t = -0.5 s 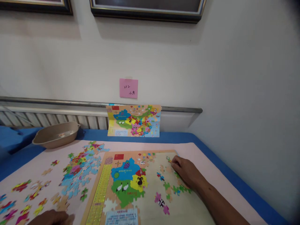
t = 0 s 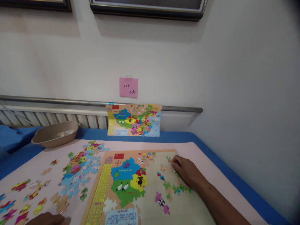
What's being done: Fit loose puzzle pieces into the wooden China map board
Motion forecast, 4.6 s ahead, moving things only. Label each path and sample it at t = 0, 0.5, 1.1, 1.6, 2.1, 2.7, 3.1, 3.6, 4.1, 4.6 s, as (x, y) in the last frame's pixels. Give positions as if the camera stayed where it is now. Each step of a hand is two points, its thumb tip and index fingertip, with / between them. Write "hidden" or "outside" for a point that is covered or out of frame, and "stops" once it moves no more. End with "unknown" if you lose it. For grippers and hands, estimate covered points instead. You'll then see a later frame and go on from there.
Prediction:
tan, white and green puzzle piece: hidden (91, 201) (139, 186) (136, 186) (132, 196) (130, 204) (128, 204) (125, 202) (124, 199) (124, 200)
right hand: (174, 162)/(174, 167) (165, 158)/(166, 163) (144, 189)/(141, 180) (142, 189)/(140, 187) (137, 199)/(139, 197) (133, 208)/(133, 211) (132, 211)/(131, 215) (129, 211)/(126, 207) (129, 205)/(127, 206) (129, 203)/(127, 208)

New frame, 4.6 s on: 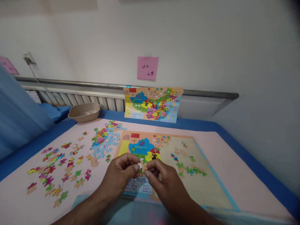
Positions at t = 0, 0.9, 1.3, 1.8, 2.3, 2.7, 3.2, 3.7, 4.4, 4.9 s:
right hand: (146, 170)/(145, 173) (144, 174)/(145, 176) (145, 175)/(146, 177) (146, 176)/(147, 177) (145, 175)/(146, 177) (144, 174)/(147, 177) (144, 174)/(146, 177) (144, 173)/(145, 178) (146, 173)/(145, 173) (147, 174)/(141, 163)

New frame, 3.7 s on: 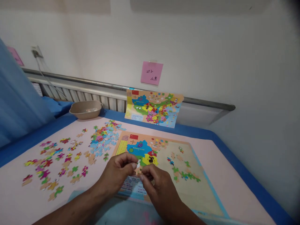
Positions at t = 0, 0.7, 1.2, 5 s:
tan, white and green puzzle piece: (138, 169) (140, 167) (140, 167) (81, 183)
right hand: (141, 173)/(142, 178) (143, 173)/(142, 173) (144, 174)/(139, 163) outside/(95, 217)

